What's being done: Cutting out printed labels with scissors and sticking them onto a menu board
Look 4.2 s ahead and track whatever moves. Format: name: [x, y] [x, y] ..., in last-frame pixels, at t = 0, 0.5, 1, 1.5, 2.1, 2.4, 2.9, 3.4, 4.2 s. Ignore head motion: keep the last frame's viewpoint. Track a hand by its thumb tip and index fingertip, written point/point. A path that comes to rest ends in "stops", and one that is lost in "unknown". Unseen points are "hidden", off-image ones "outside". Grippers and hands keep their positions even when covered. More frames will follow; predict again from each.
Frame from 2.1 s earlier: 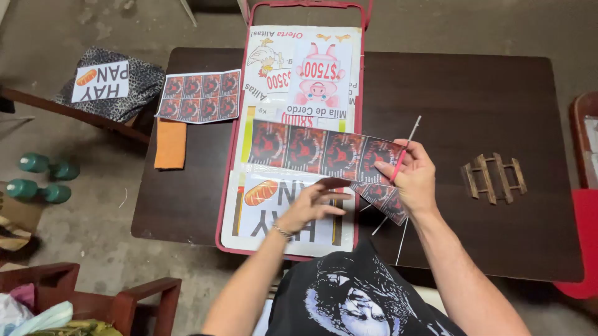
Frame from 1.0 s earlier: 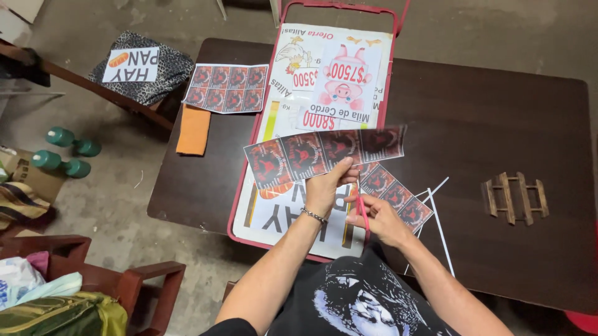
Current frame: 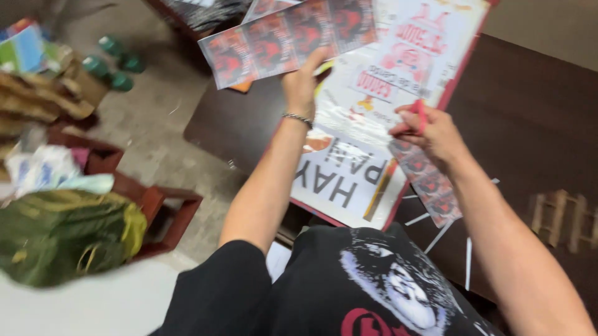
pink-handled scissors: [421, 110] [408, 141] [427, 179] [434, 172] [431, 176] stops
red and black label strip: [290, 39] [359, 65] [406, 103] [413, 111] [411, 117] [412, 119] [414, 118] [416, 118] [408, 124]
left hand: [327, 49]/[325, 54] [388, 87]/[380, 85] [427, 130]/[420, 127] [436, 141]/[427, 137] [433, 144]/[426, 146] [436, 145]/[430, 149] [438, 144]/[433, 147] [438, 144]/[430, 147] [428, 152]/[421, 154]
right hand: [403, 114]/[398, 112] [388, 149]/[388, 137] [410, 187]/[409, 173] [414, 180]/[412, 166] [411, 185]/[409, 170] [411, 184]/[410, 174] [413, 183]/[412, 174] [410, 184]/[411, 173] [408, 180]/[410, 169]

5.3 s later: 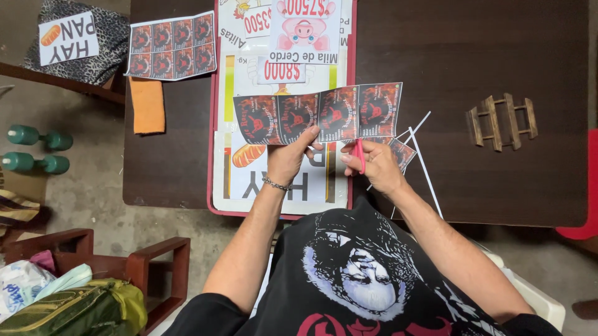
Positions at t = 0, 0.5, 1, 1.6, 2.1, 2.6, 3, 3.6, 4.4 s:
pink-handled scissors: [360, 150] [361, 151] [362, 153] [359, 149] [339, 173] [347, 167] [348, 169] [348, 169] [357, 165]
red and black label strip: [318, 115] [319, 120] [320, 126] [295, 126] [289, 113] [318, 122] [319, 122] [322, 122] [332, 116]
left hand: [316, 133]/[313, 135] [317, 138]/[314, 140] [319, 144]/[316, 145] [314, 141]/[310, 141] [309, 129]/[295, 126] [334, 134]/[332, 137] [334, 141]/[333, 139] [336, 139]/[335, 139] [290, 122]/[280, 113]
right hand: [343, 158]/[341, 150] [342, 155]/[343, 151] [342, 154]/[344, 150] [340, 155]/[342, 149] [327, 190]/[323, 177] [333, 182]/[329, 172] [334, 185]/[331, 176] [333, 182]/[332, 173] [340, 177]/[340, 167]

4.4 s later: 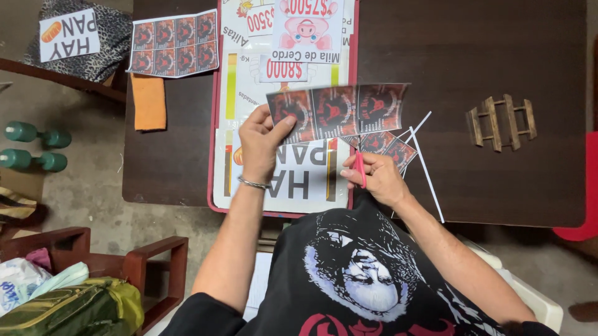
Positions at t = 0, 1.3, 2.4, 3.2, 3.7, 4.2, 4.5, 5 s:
pink-handled scissors: [360, 162] [366, 164] [367, 164] [368, 172] [368, 171] [369, 173] [370, 169] [410, 145]
red and black label strip: [336, 112] [345, 116] [348, 120] [340, 138] [341, 138] [344, 143] [344, 148] [341, 158]
left hand: [294, 118]/[285, 109] [318, 126]/[309, 123] [322, 131]/[315, 124] [347, 130]/[372, 118] [349, 130]/[374, 118] [352, 138]/[378, 126] [352, 142]/[379, 130] [362, 150]/[395, 76]
right hand: [343, 174]/[343, 164] [348, 172]/[347, 165] [350, 171]/[349, 163] [350, 184]/[349, 177] [351, 181]/[352, 179] [355, 178]/[358, 177] [349, 177]/[354, 175] [381, 155]/[386, 144]

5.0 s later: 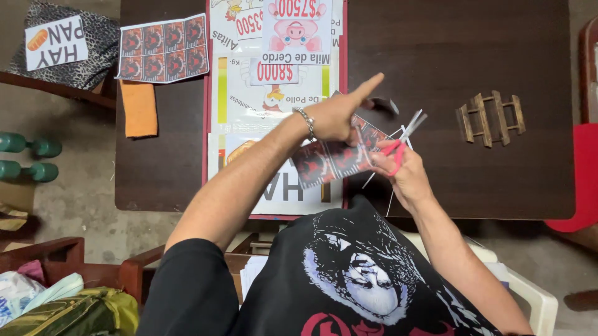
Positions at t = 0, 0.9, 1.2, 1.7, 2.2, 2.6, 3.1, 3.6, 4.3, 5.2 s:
pink-handled scissors: [399, 145] [361, 178] [357, 179] [357, 176] [358, 172] stops
red and black label strip: [332, 160] [337, 101] [348, 111] [354, 124] [355, 118] [357, 118] [359, 117] [360, 117] [360, 125] [359, 134]
left hand: [352, 151]/[381, 76] [330, 125]/[330, 128] [338, 134]/[339, 137] [344, 141]/[344, 144] [345, 136]/[345, 139] [346, 136]/[347, 139] [349, 135]/[348, 138] [352, 137]/[351, 138] [343, 127]/[334, 140] [344, 134]/[336, 148]
right hand: [371, 155]/[376, 144] [351, 187]/[344, 176] [343, 197]/[338, 181] [342, 190]/[337, 178] [343, 185]/[339, 173] stops

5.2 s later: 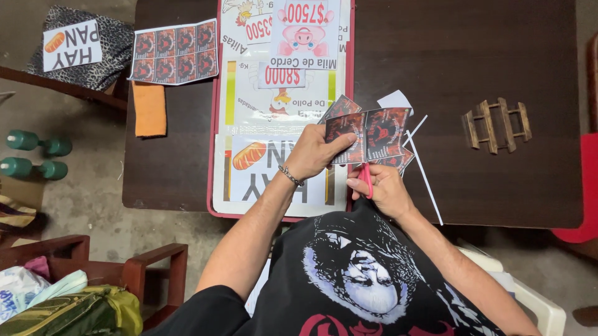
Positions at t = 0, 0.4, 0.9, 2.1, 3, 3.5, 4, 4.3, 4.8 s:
pink-handled scissors: [367, 176] [368, 177] [368, 175] [376, 192] [450, 211] [497, 153] [455, 122] [439, 115] [371, 165]
red and black label strip: [365, 136] [368, 140] [365, 143] [344, 151] [385, 150] stops
red and black label strip: [342, 110] [342, 110] [342, 110] [342, 110] [384, 134] [399, 136] [355, 123] [341, 119] [328, 98]
single red and black label: hidden hidden hidden [381, 134] [404, 93] stops
left hand: [350, 137]/[342, 150] [352, 142]/[343, 154] [346, 148]/[338, 157] [351, 135]/[370, 123] [367, 122]/[369, 125] [390, 118]/[384, 117] [300, 126]/[302, 114] [351, 135]/[364, 146] [351, 120]/[345, 124]
right hand: [348, 183]/[348, 178] [348, 180]/[351, 180] [348, 178]/[349, 175] [361, 207]/[362, 202] [426, 212]/[429, 209] [464, 156]/[484, 131] [421, 124]/[438, 116] [403, 118]/[425, 107] [354, 180]/[351, 162]

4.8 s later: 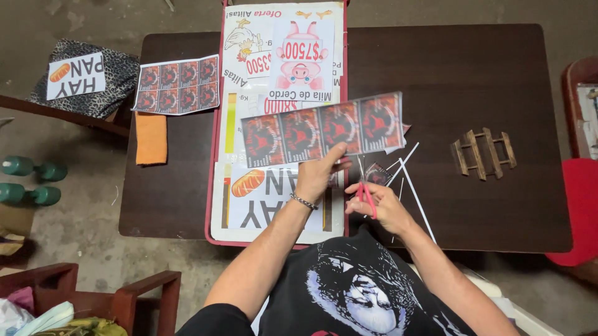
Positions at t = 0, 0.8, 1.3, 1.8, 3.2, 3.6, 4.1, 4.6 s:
pink-handled scissors: [365, 192] [369, 192] [369, 195] [370, 195] [375, 193] [379, 193] stops
red and black label strip: [323, 130] [327, 142] [327, 144] [327, 144] [338, 149] [340, 155] [340, 155] [339, 160]
left hand: [345, 151]/[340, 153] [353, 159]/[358, 164] [353, 161]/[360, 166] [354, 162]/[360, 169] [346, 165]/[348, 170] [348, 170]/[349, 177] [349, 170]/[351, 179] [347, 178]/[349, 178]
right hand: [350, 207]/[347, 190] [352, 205]/[352, 196] [352, 208]/[351, 198] [351, 209]/[351, 196] [354, 199]/[355, 191] [357, 195]/[361, 192] [355, 194]/[360, 195] [360, 193]/[363, 192]

